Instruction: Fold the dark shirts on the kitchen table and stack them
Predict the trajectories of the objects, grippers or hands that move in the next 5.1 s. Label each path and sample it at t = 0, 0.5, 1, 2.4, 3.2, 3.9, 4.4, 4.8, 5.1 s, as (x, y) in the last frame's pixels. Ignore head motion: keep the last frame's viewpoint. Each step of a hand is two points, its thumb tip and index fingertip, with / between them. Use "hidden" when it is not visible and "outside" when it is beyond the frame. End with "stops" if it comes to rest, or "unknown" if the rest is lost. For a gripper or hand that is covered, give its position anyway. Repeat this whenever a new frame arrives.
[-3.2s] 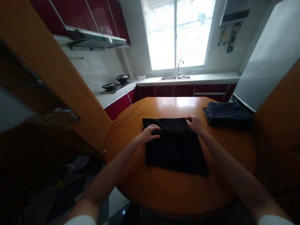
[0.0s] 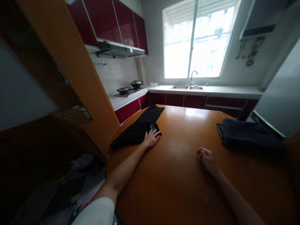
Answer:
navy blue shirt: (249, 132) (249, 132) (249, 131) (180, 156) (180, 157) (187, 153) (186, 155) (181, 155) (188, 145)
left hand: (159, 136)/(160, 132) (152, 130)/(154, 127) (166, 139)/(167, 139) (160, 133)/(161, 133) (174, 147)/(178, 147) (178, 147)/(177, 140) (171, 144)/(166, 134) (160, 145)/(162, 144) (165, 107)/(165, 107)
right hand: (200, 147)/(198, 154) (216, 141)/(214, 137) (228, 135)/(228, 135) (189, 149)/(188, 150) (188, 145)/(189, 137) (183, 158)/(178, 150) (183, 150)/(180, 154) (187, 148)/(184, 153) (192, 147)/(186, 153)

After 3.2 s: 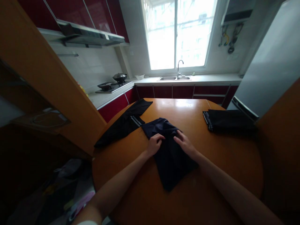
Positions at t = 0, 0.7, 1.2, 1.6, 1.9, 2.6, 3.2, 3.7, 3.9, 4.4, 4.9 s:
navy blue shirt: (169, 149) (175, 144) (175, 146) (170, 147) (176, 136) (134, 103) (126, 120) stops
plain black shirt: (230, 121) (230, 121) (230, 121) (230, 121) (230, 121) (230, 121) (230, 121) (230, 118) (230, 119) (208, 121) (175, 136)
left hand: (163, 140)/(166, 139) (167, 139)/(165, 132) (160, 136)/(155, 128) (149, 140)/(151, 138) (150, 100)/(151, 100) (109, 107)/(112, 106) (143, 131)/(145, 126) (142, 123)/(143, 121) (150, 124)/(152, 123) (158, 128)/(161, 127) (160, 125)/(163, 124)
right hand: (176, 136)/(177, 128) (172, 148)/(167, 141) (171, 141)/(169, 146) (175, 139)/(172, 144) (179, 137)/(174, 144) (174, 142)/(174, 150) (180, 136)/(180, 139) (210, 126)/(211, 121) (214, 125)/(214, 123) (187, 131)/(189, 134) (193, 125)/(192, 127)

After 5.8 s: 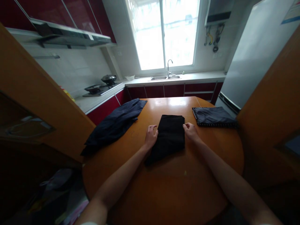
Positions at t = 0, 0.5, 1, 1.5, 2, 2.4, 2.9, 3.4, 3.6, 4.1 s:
plain black shirt: (169, 136) (170, 133) (167, 133) (162, 131) (161, 128) (158, 127) (163, 137) (162, 141) (160, 140) (163, 140)
left hand: (159, 129)/(159, 127) (177, 148)/(176, 144) (157, 129)/(158, 130) (145, 128)/(146, 125) (148, 126)/(148, 130) (154, 131)/(153, 128) (156, 142)/(159, 143) (151, 138)/(151, 137) (145, 127)/(143, 122) (155, 139)/(156, 136)

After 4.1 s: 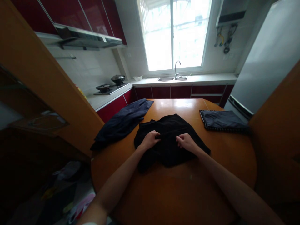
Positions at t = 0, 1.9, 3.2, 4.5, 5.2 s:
plain black shirt: (169, 141) (129, 72) (122, 122) stops
slate gray shirt: (224, 119) (224, 119) (222, 117) (177, 146) (174, 152)
left hand: (160, 139)/(161, 137) (100, 83)/(107, 84) (168, 138)/(171, 138) (174, 145)/(177, 144) (171, 147)/(164, 151)
right hand: (176, 137)/(176, 142) (175, 157)/(169, 157) (211, 125)/(211, 124) (185, 136)/(183, 134) (187, 144)/(181, 137)

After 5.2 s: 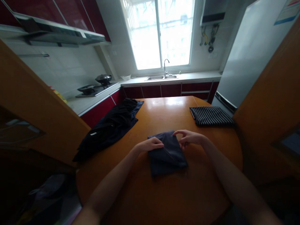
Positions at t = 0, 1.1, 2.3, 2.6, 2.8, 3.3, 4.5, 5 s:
slate gray shirt: (168, 153) (162, 144) (160, 143) (166, 142) (173, 141) (174, 140) (177, 142) (145, 110)
left hand: (165, 147)/(158, 152) (151, 133)/(152, 130) (169, 148)/(175, 139) (162, 135)/(166, 133) (161, 134)/(164, 134) (162, 133)/(160, 127) (157, 136)/(159, 131) unknown
right hand: (180, 142)/(174, 136) (170, 140)/(168, 141) (167, 133)/(165, 133) (187, 119)/(185, 120) (188, 122)/(188, 118) (163, 153)/(155, 145) (169, 137)/(166, 137) (170, 133)/(168, 135)

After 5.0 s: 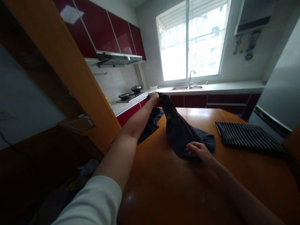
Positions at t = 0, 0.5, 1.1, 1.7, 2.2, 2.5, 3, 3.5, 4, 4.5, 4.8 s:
slate gray shirt: (167, 118) (149, 94) (143, 121) stops
black and white striped shirt: (247, 136) (247, 136) (247, 136) (232, 139) (218, 149) (208, 156) (208, 158) (203, 155) (199, 149) (187, 142) (185, 151)
right hand: (189, 145)/(187, 147) (186, 150)/(185, 152) (203, 141)/(201, 140) (211, 145)/(209, 142) unknown

